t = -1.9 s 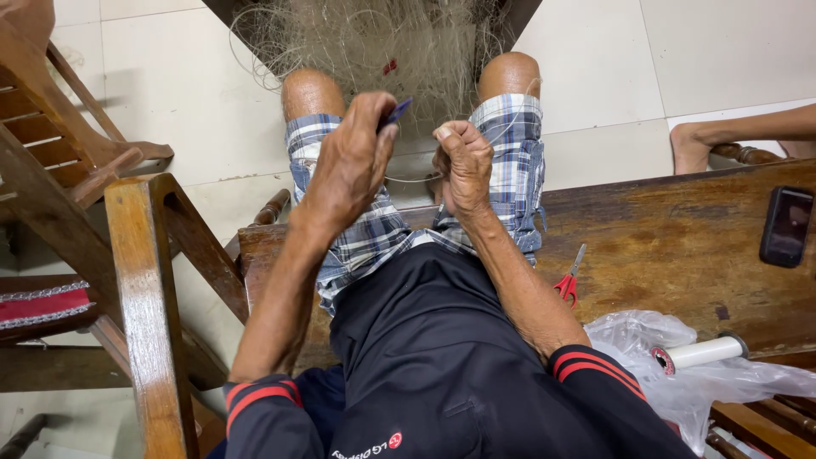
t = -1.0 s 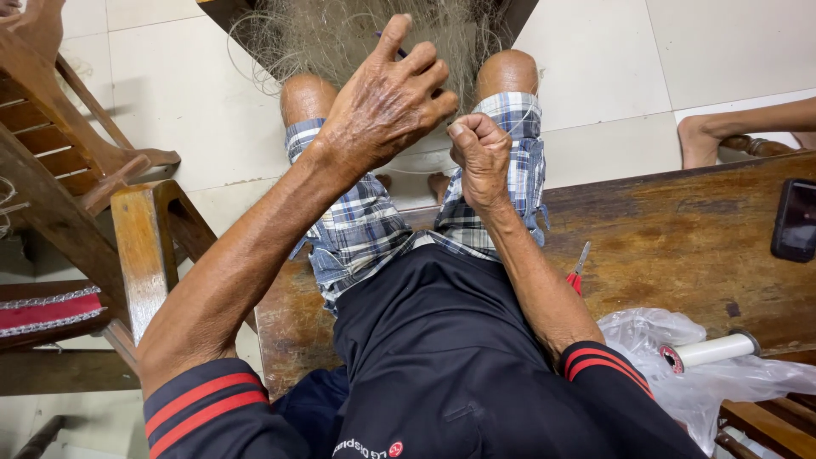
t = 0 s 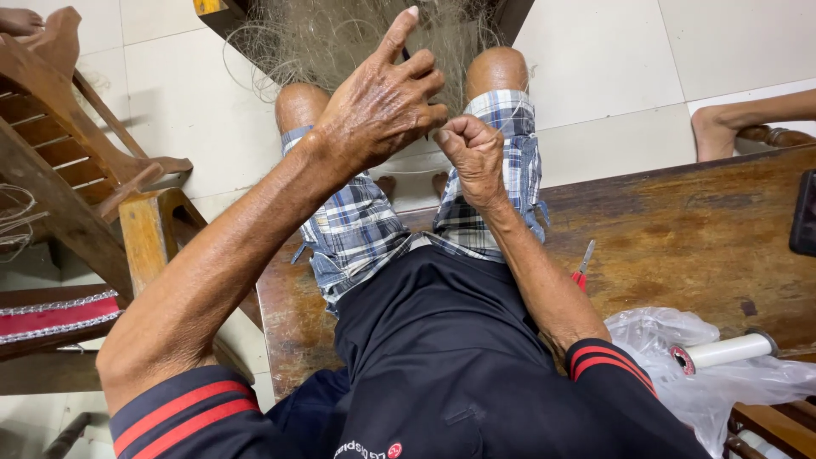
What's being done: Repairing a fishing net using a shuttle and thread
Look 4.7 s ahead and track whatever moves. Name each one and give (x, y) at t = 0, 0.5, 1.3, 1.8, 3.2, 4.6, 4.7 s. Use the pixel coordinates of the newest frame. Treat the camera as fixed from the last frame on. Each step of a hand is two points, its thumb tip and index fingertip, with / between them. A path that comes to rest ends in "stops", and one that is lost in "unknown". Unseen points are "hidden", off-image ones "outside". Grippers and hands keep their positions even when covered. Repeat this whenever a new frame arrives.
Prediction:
blue netting shuttle: (408, 59) (425, 121) (424, 139) (423, 181) (404, 154) (405, 263) (401, 263)
nylon fishing net with white edge line: (372, 46) (371, 41) (375, 42) (368, 60) (366, 55) (366, 66) (366, 67)
left hand: (431, 108)/(420, 116) (424, 116)/(427, 119) (419, 121)/(416, 120) (441, 191)/(458, 190) (405, 153)/(427, 127) (449, 297)/(430, 283) (441, 294)/(421, 283)
right hand: (437, 131)/(440, 138) (438, 124)/(439, 131) (431, 118)/(425, 131) (418, 139)/(418, 143) (415, 141)/(420, 147) (436, 135)/(433, 138) (436, 135)/(432, 139)

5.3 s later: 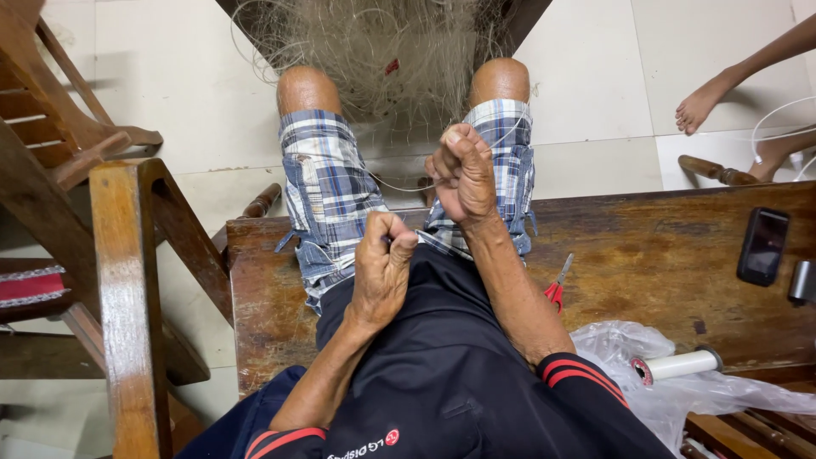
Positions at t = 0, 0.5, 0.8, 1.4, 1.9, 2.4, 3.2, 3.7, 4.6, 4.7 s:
blue netting shuttle: (388, 240) (417, 249) (414, 259) (403, 255) (406, 271) (400, 276) (391, 283) (414, 295) (338, 260) (332, 252)
left hand: (409, 235)/(403, 239) (423, 247)/(438, 244) (422, 258)/(442, 250) (411, 257)/(418, 238) (420, 268)/(426, 275) (412, 275)/(415, 286) (398, 283)/(405, 292) (417, 296)/(423, 304) (355, 254)/(361, 236) (339, 251)/(338, 232)
right hand: (448, 135)/(445, 138) (466, 124)/(463, 131) (464, 127)/(461, 133) (463, 129)/(460, 132) (462, 130)/(461, 133) (461, 130)/(460, 133) (458, 132)/(458, 134) (456, 132)/(456, 135) (461, 133)/(458, 133) (465, 132)/(462, 133)

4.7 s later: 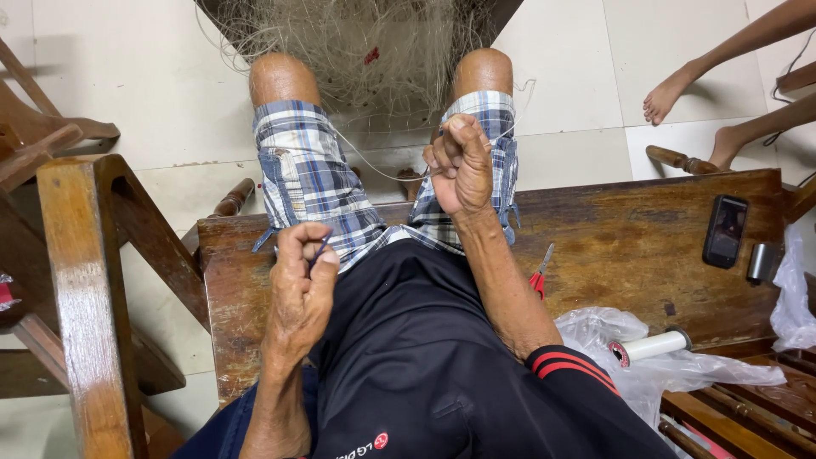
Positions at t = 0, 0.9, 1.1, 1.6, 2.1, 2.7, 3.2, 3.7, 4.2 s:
blue netting shuttle: (318, 252) (415, 91) (439, 68) (455, 57) (447, 62) (450, 127) (449, 141) (456, 152) (453, 157)
nylon fishing net with white edge line: (365, 55) (379, 33) (361, 26) (365, 28) (364, 27) (372, 23) (377, 23) (375, 25) (370, 33)
left hand: (325, 250)/(323, 231) (401, 86)/(416, 88) (455, 66)/(456, 79) (471, 78)/(463, 84) (465, 99)/(468, 97) (450, 120)/(453, 112) (457, 133)/(449, 119) (463, 148)/(459, 135) (458, 154)/(464, 146)
right hand: (451, 124)/(448, 125) (474, 127)/(472, 140) (481, 125)/(478, 140) (480, 128)/(477, 138) (476, 125)/(473, 135) (461, 122)/(452, 123) (447, 129)/(450, 146) (444, 126)/(431, 137) (433, 128)/(428, 134)

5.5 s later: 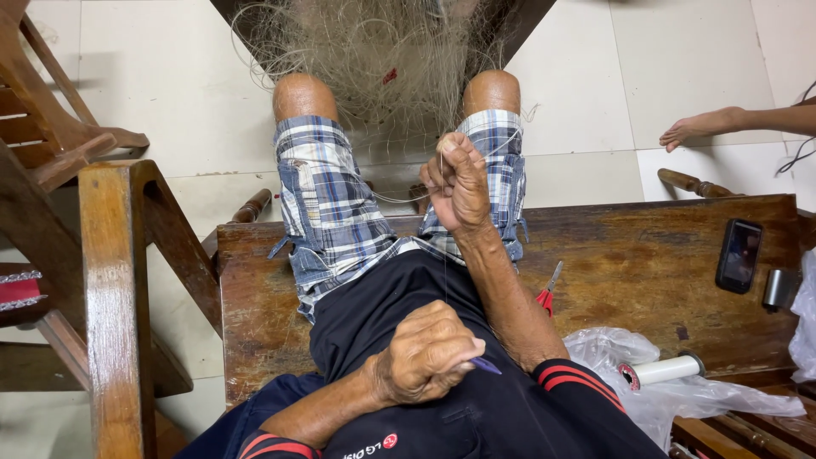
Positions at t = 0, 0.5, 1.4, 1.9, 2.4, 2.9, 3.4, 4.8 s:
blue netting shuttle: (477, 362) (488, 363) (414, 264) (381, 218) (344, 194) (335, 200) (323, 197) (309, 175)
nylon fishing net with white edge line: (380, 66) (381, 67) (379, 38) (382, 41) (388, 80) (387, 74) (385, 74) (383, 48)
left hand: (469, 364)/(481, 346) (478, 369)/(490, 349) (415, 271)/(424, 268) (393, 218)/(392, 215) (363, 185)/(369, 181) (354, 196)/(361, 193) (341, 193)/(349, 191) (323, 177)/(327, 184)
right hand: (444, 144)/(446, 154) (441, 146)/(440, 152) (448, 141)/(452, 155) (447, 142)/(448, 149) (449, 145)/(449, 152) (447, 144)/(442, 144) (448, 153)/(439, 150) (429, 155)/(435, 145)

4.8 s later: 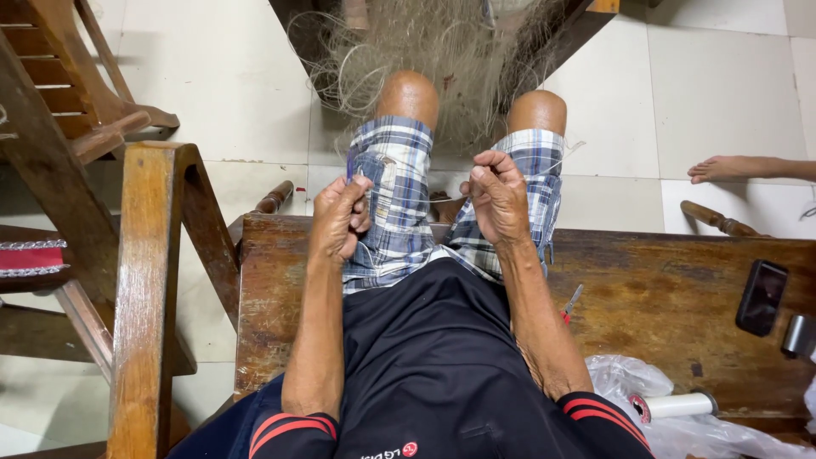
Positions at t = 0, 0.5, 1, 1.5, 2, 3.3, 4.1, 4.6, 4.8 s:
blue netting shuttle: (351, 175) (354, 157) (348, 163) (354, 176) (335, 218) (478, 276) (517, 277) stops
nylon fishing net with white edge line: (440, 57) (436, 77) stops
left hand: (364, 178)/(367, 185) (373, 153)/(356, 167) (370, 159)/(356, 175) (356, 183)/(362, 199) (330, 203)/(346, 206) (478, 281)/(485, 269) (519, 280)/(527, 270) stops

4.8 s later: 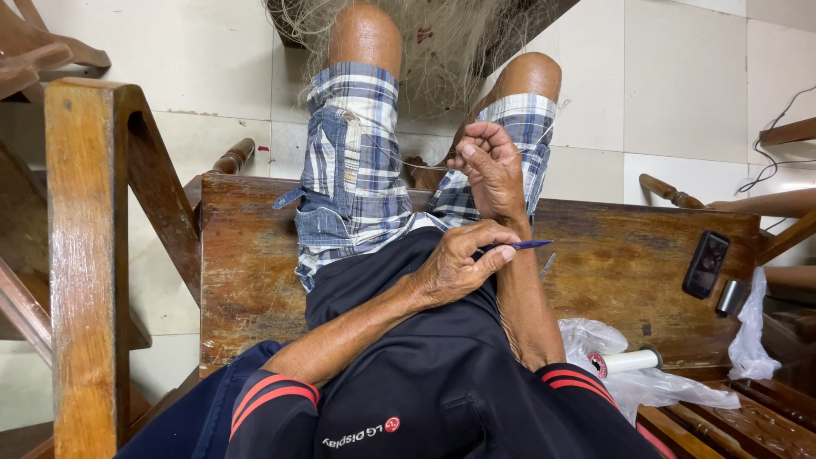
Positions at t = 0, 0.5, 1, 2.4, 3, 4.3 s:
blue netting shuttle: (510, 247) (510, 248) (508, 246) (505, 235) (504, 235) (491, 234)
left hand: (512, 249)/(519, 240) (512, 249)/(520, 240) (508, 249)/(515, 241) (501, 236)/(509, 235) (500, 241)/(507, 238) (485, 239)/(491, 235)

